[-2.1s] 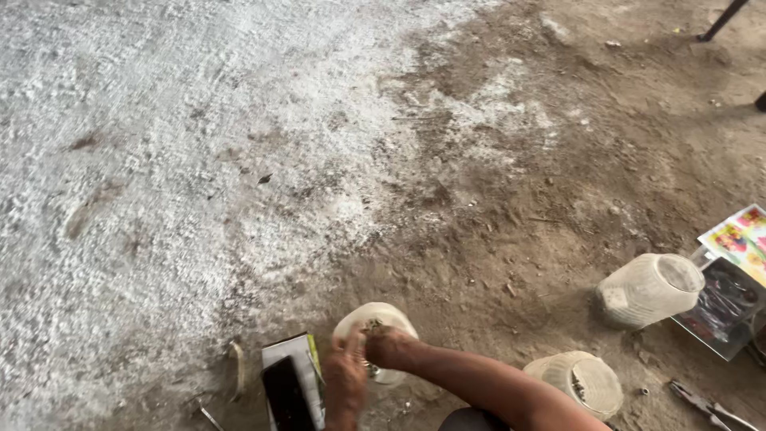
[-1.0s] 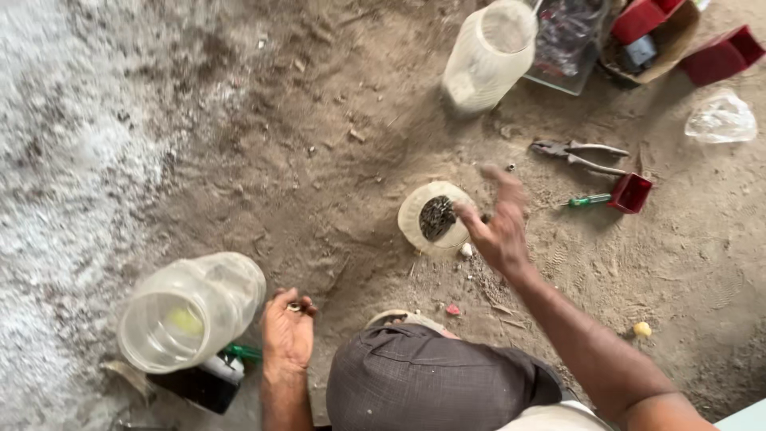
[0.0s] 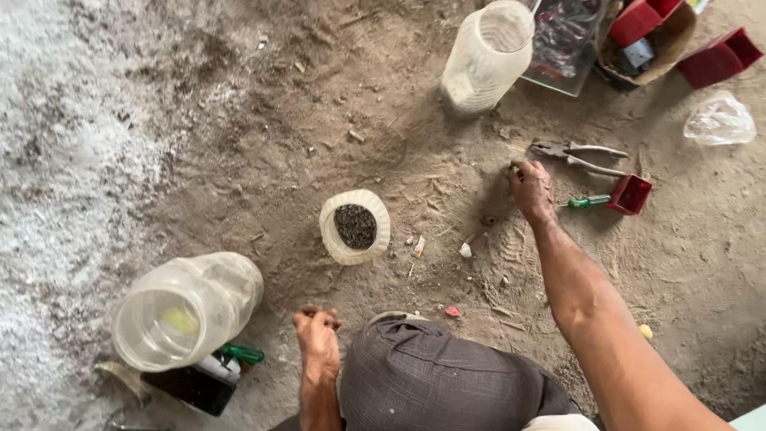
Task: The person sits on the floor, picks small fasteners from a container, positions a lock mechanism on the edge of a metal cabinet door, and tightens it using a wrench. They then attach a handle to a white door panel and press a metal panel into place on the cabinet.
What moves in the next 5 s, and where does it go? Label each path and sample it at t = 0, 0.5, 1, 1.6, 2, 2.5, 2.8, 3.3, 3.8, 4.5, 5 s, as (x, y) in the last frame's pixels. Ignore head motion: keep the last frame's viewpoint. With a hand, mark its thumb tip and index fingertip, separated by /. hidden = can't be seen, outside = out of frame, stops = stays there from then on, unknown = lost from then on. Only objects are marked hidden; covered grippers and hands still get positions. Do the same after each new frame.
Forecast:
small metal nut: (515, 166) (499, 165) hidden hidden hidden hidden hidden outside outside outside outside
small metal washer: (310, 311) (313, 310) outside outside hidden hidden hidden hidden hidden hidden hidden
left hand: (326, 313)/(314, 308) (314, 322)/(314, 310) (254, 327)/(259, 307) outside unknown
right hand: (510, 174)/(513, 167) (511, 171)/(500, 166) (254, 370)/(241, 372) (158, 425)/(155, 407) outside outside outside unknown

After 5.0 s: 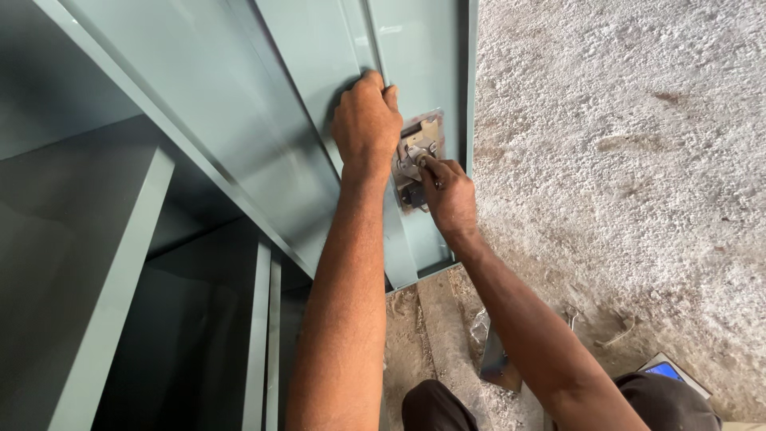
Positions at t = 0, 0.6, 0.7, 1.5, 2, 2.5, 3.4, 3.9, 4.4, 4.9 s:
grey-green metal cabinet door: (311, 120) (316, 132) (316, 134) (327, 138) (318, 138) (319, 141) (320, 139) (323, 143) (317, 141) (318, 141)
right hand: (422, 170)/(426, 157) (424, 166)/(430, 157) (424, 164)/(431, 157) (443, 156)/(430, 178) (436, 165)/(432, 161) (433, 165)/(432, 158) (424, 166)/(427, 158) stops

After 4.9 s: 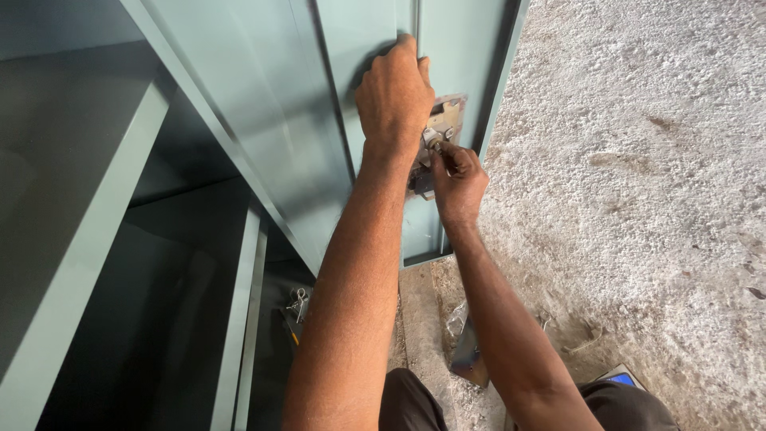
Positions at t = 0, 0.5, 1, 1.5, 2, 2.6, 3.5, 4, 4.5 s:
grey-green metal cabinet door: (335, 110) (333, 108) (331, 108) (329, 103) (326, 99) (322, 101) (326, 103) (321, 97) (322, 94)
right hand: (432, 153)/(438, 147) (431, 150)/(440, 149) (430, 151)/(435, 150) (429, 147)/(436, 149) (427, 134)/(435, 145) (429, 145)/(433, 148) (427, 145)/(433, 149) (423, 135)/(434, 143) (425, 146)/(431, 148)

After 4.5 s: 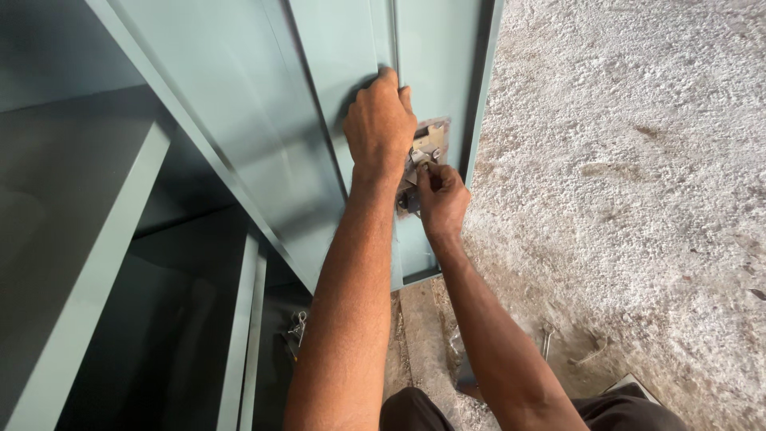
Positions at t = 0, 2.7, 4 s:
small metal nut: (426, 166) hidden (449, 149)
grey-green metal cabinet door: (320, 126) (371, 141) (352, 128)
left hand: (407, 89)/(393, 91) (366, 74)/(350, 82) (439, 55)/(421, 53)
right hand: (420, 169)/(426, 170) (374, 164)/(384, 148) (446, 156)/(453, 157)

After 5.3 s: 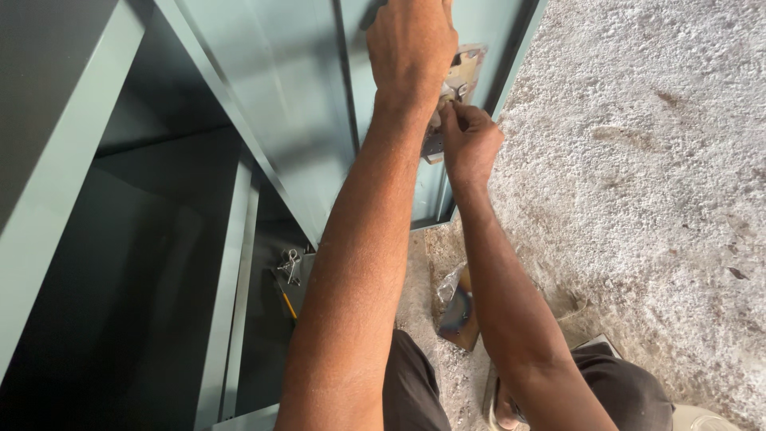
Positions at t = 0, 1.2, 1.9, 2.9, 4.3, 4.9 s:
small metal nut: (448, 103) (454, 99) (457, 166) (466, 189) hidden (486, 122)
grey-green metal cabinet door: (353, 84) (362, 85) (449, 90) (460, 178) (438, 137) (464, 164)
left hand: outside/(431, 18) outside/(447, 2) (492, 182)/(474, 170) (487, 192)/(475, 212) (499, 129)/(482, 141) (463, 101)/(459, 74)
right hand: (444, 106)/(451, 105) (539, 85)/(505, 88) (482, 169)/(476, 155) (472, 148)/(459, 146) (555, 63)/(534, 83) (585, 259)/(579, 255)

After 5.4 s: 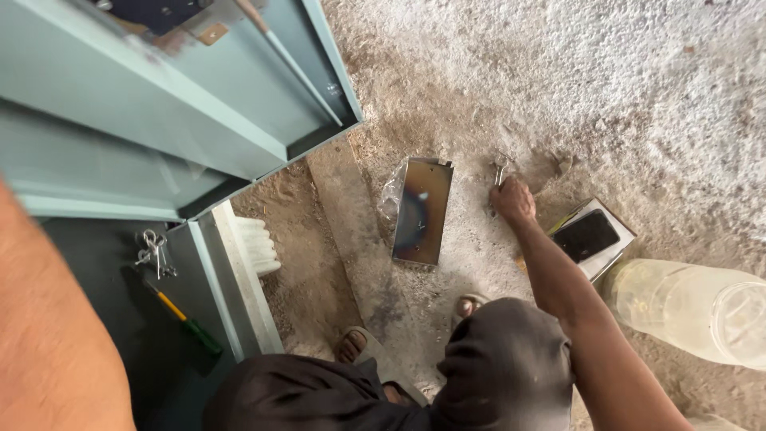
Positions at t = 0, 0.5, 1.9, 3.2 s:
metal wrench: (498, 182) (519, 171) hidden outside
right hand: (490, 187)/(495, 195) (513, 149)/(507, 161) unknown

